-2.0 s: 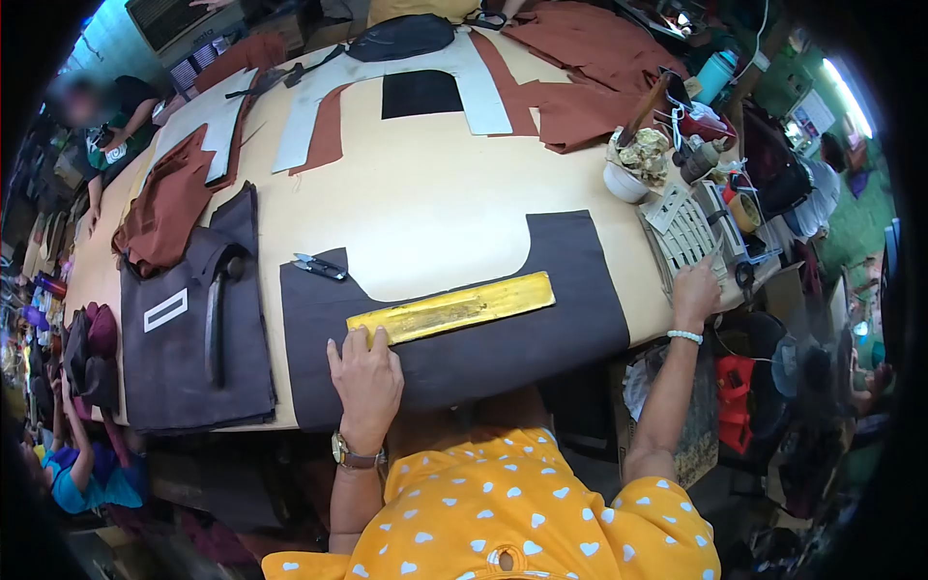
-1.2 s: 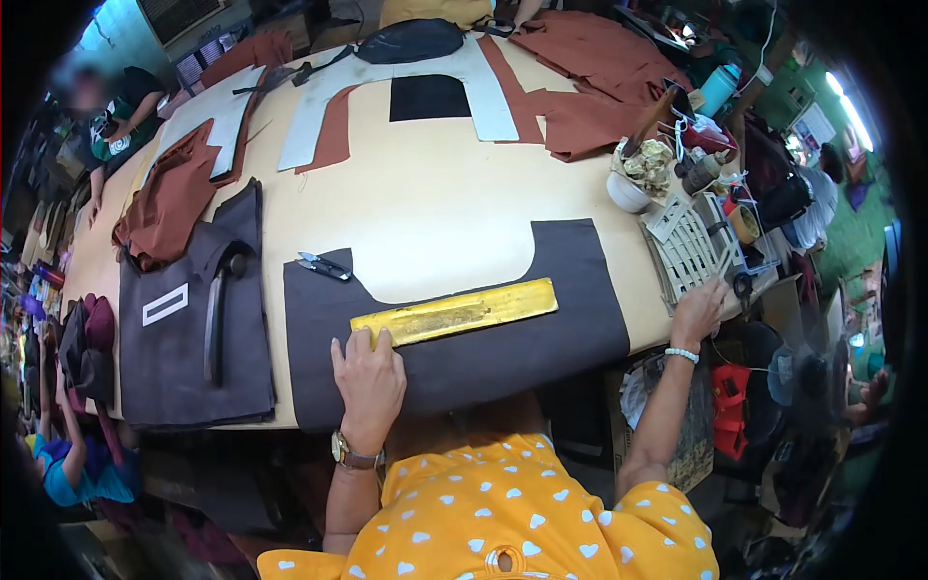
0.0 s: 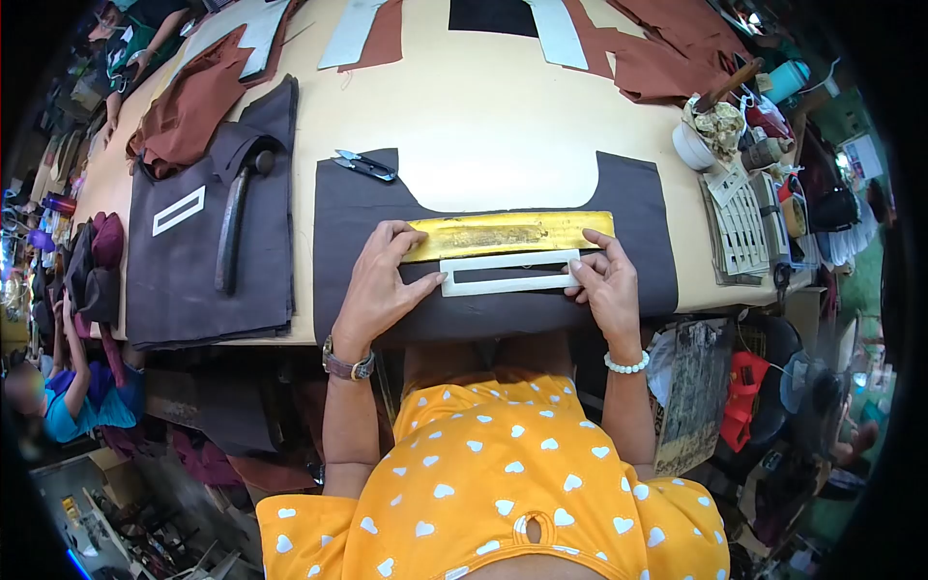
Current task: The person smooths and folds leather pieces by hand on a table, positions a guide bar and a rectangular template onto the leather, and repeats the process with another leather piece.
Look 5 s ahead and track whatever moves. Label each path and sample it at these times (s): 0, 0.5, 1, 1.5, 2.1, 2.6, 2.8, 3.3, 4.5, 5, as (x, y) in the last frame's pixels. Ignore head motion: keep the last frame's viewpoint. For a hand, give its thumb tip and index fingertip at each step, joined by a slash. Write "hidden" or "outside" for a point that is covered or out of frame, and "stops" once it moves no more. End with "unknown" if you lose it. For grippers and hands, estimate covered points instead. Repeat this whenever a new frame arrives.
yellow guide bar: (508, 233) (511, 234) (511, 234) (505, 233) (505, 233) (505, 233) (505, 233) (649, 217) (686, 230) (686, 230)
white rectangular slotted template: (510, 273) (509, 272) (509, 273) (523, 270) (507, 271) (507, 271) (507, 271) (507, 271) (505, 273) (256, 258)
dark brown leather panel: (505, 302) (505, 302) (505, 302) (505, 302) (505, 302) (505, 302) (505, 302) (505, 302) (497, 298) (302, 291)
left hand: (435, 276)/(419, 240) (437, 279)/(422, 238) (435, 277)/(423, 237) (436, 315)/(452, 281) (435, 325)/(440, 282) (450, 328)/(459, 291) (416, 322)/(410, 296) (359, 257)/(336, 230) (363, 261)/(327, 237) (153, 287)/(132, 255)
right hand: (576, 262)/(582, 236) (583, 266)/(593, 241) (579, 265)/(593, 244) (441, 329)/(462, 269) (519, 317)/(579, 252) (532, 322)/(566, 273) (574, 291)/(602, 254) (642, 228)/(651, 217) (649, 233)/(663, 237) (456, 137)/(441, 121)

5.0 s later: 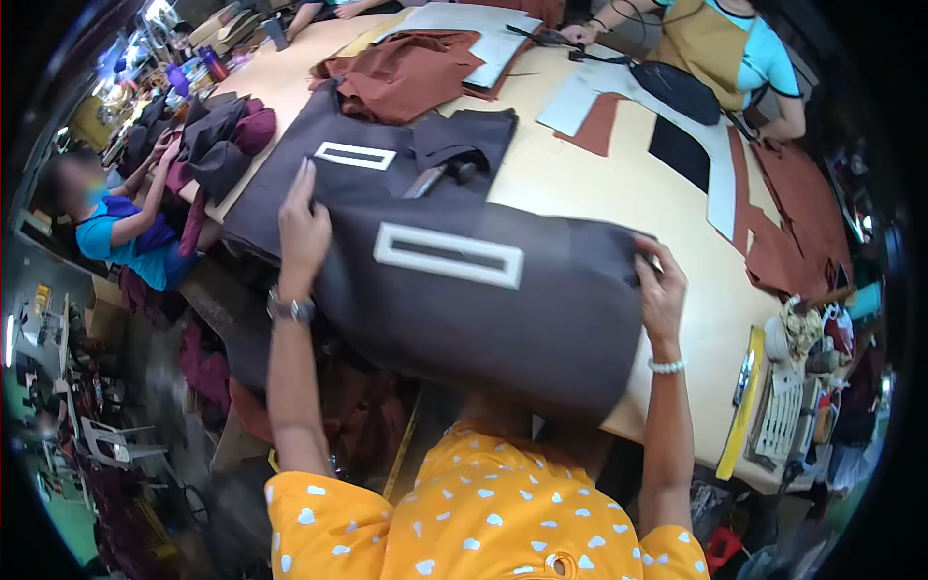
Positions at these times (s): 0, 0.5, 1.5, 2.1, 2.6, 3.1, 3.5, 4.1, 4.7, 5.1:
white rectangular slotted template: (450, 255) (326, 172) (364, 148) stops
dark brown leather panel: (464, 304) (357, 228) (388, 213) (333, 193) (349, 213) stops
hammer with leather-covered head: (432, 177) hidden hidden (459, 195) (487, 206) (449, 201) (461, 186) stops
left hand: (311, 205)/(309, 162) (294, 154)/(275, 125) (383, 153)/(368, 128) (406, 175)/(408, 144) (452, 228)/(456, 195) (442, 299)/(427, 234) (381, 278)/(396, 254) (341, 341)/(313, 330) (306, 361)/(300, 358) (297, 359)/(293, 349)
right hand: (641, 258)/(637, 240) (440, 179)/(428, 164) (490, 203)/(492, 201) (443, 183)/(471, 149) (482, 180)/(490, 145) (435, 180)/(450, 158) (451, 172)/(467, 149) (498, 299)/(506, 268) (584, 362)/(595, 335) (585, 363)/(595, 336)

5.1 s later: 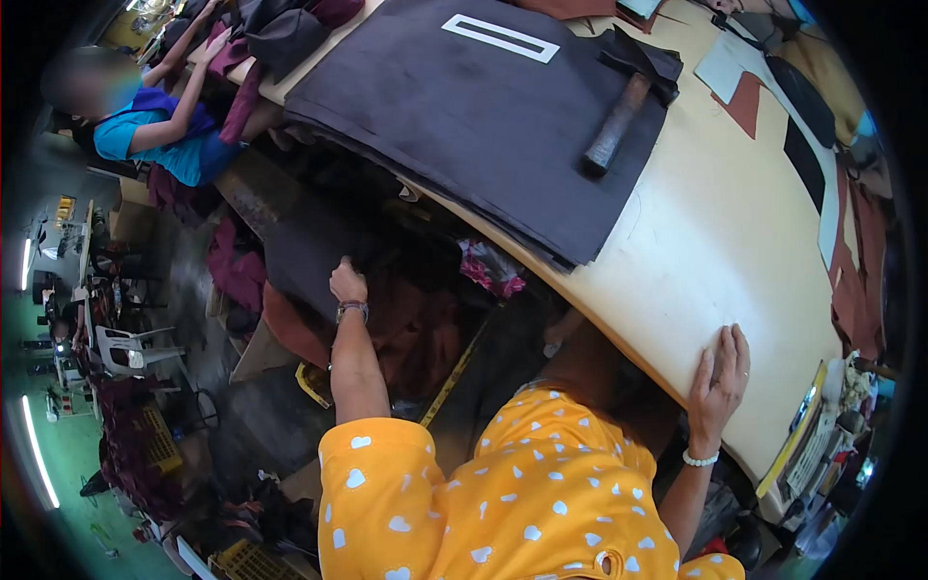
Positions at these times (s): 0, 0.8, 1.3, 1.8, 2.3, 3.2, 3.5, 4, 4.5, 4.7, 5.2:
dark brown leather panel: (312, 249) (356, 275) (577, 371) (571, 366) (569, 375) hidden hidden hidden hidden (553, 380) (833, 455)
left hand: (354, 272)/(351, 260) (422, 261)/(422, 249) (610, 273)/(603, 267) (610, 269)/(602, 265) (607, 268)/(598, 264) (472, 386)/(461, 383) (511, 353)/(501, 348) (534, 321)/(525, 311) (500, 315)/(498, 297) (557, 341)/(564, 331) (853, 367)/(855, 352)
right hand: (713, 356)/(728, 330) (709, 360)/(731, 337) (714, 373)/(732, 357) (717, 374)/(736, 358) (722, 372)/(738, 355) (620, 459)/(619, 455) (624, 451)/(624, 447) (654, 422)/(651, 421) (646, 453)/(649, 447) (681, 454)/(682, 425) (802, 427)/(800, 408)

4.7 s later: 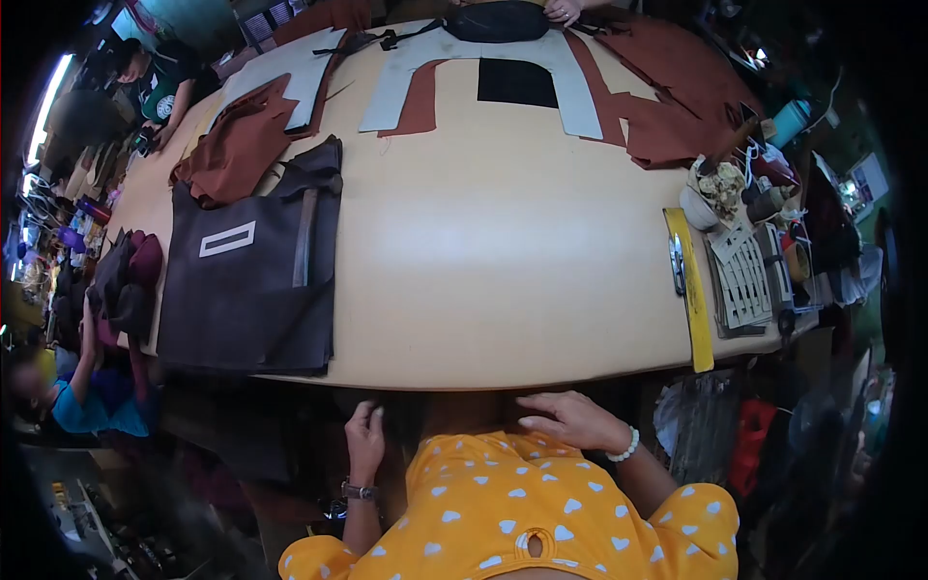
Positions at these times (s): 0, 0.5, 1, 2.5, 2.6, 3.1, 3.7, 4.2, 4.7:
dark brown leather panel: (399, 435) (474, 354) (532, 105) (444, 297) (437, 281) (451, 289) (513, 268) (517, 268) (522, 278)
left hand: (378, 409)/(381, 398) (488, 269)/(492, 247) (368, 36)/outside (393, 225)/(406, 220) (403, 253)/(392, 223) (416, 271)/(406, 212) (451, 248)/(457, 218) (459, 276)/(457, 251) (462, 286)/(468, 254)
right hand: (525, 424)/(523, 398) (576, 333)/(564, 317) (707, 77)/(698, 50) (428, 265)/(411, 243) (450, 250)/(460, 219) (493, 224)/(510, 196) (568, 219)/(604, 195) (578, 220)/(600, 192) (578, 220)/(605, 194)

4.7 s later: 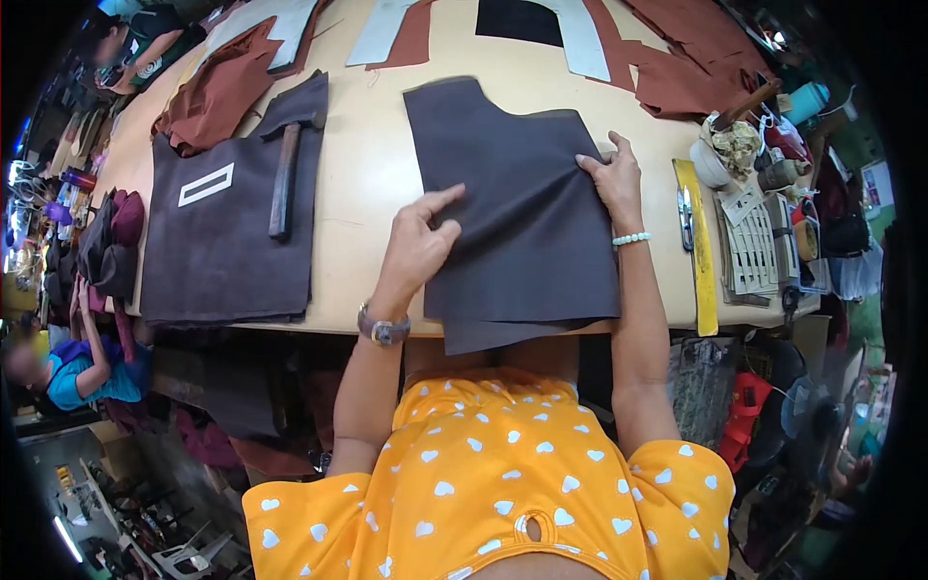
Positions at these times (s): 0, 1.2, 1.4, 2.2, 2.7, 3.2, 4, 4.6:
dark brown leather panel: (518, 217) (517, 209) (517, 207) (516, 205) (511, 206) (515, 204) (515, 204) (519, 275)
left hand: (451, 221)/(459, 188) (455, 204)/(454, 168) (452, 216)/(454, 171) (447, 219)/(450, 175) (607, 281)/(599, 234) (609, 306)/(600, 238) unknown
right hand: (581, 160)/(611, 136) (585, 174)/(617, 132) (582, 179)/(614, 138) (575, 180)/(612, 140) (574, 180)/(611, 140) (621, 291)/(620, 255) (599, 142)/(610, 107) (595, 188)/(620, 150)

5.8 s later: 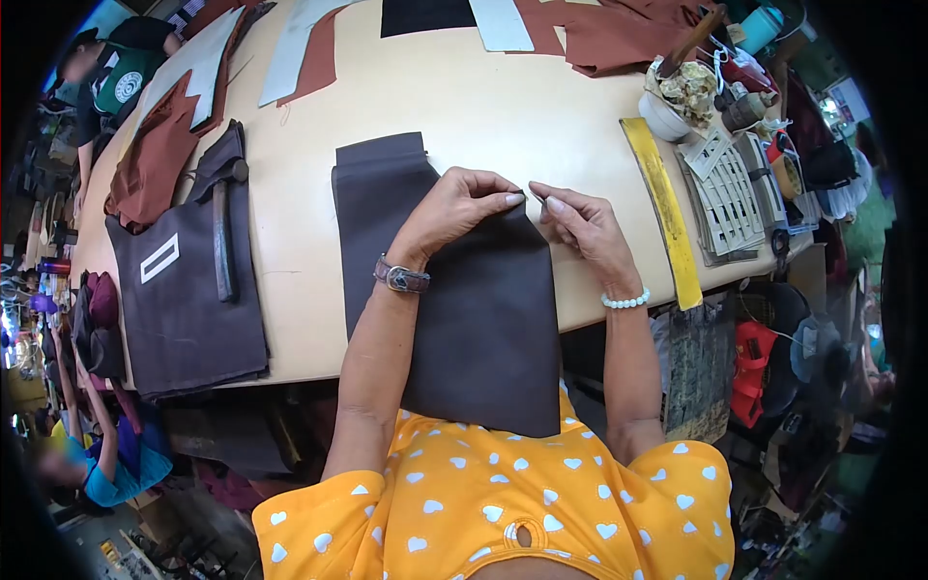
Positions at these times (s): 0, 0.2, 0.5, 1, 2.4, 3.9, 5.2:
yellow guide bar: (666, 210) (666, 210) (666, 210) (666, 210) (666, 210) (666, 210) (464, 229)
dark brown leather panel: (464, 297) (465, 298) (464, 297) (464, 298) (412, 311) (479, 276) (470, 292)
thread snips: (541, 200) (534, 200) (535, 203) (534, 203) (632, 177) stops
left hand: (517, 198)/(520, 199) (518, 201)/(521, 202) (520, 202)/(521, 204) (520, 202)/(522, 203) (331, 320)/(333, 325) (479, 339)/(450, 272) (475, 344)/(445, 287)
right hand: (547, 205)/(533, 187) (543, 206)/(528, 188) (542, 203)/(535, 172) (539, 203)/(538, 168) (399, 340)/(400, 290) (533, 314)/(563, 266) (592, 201)/(601, 187)

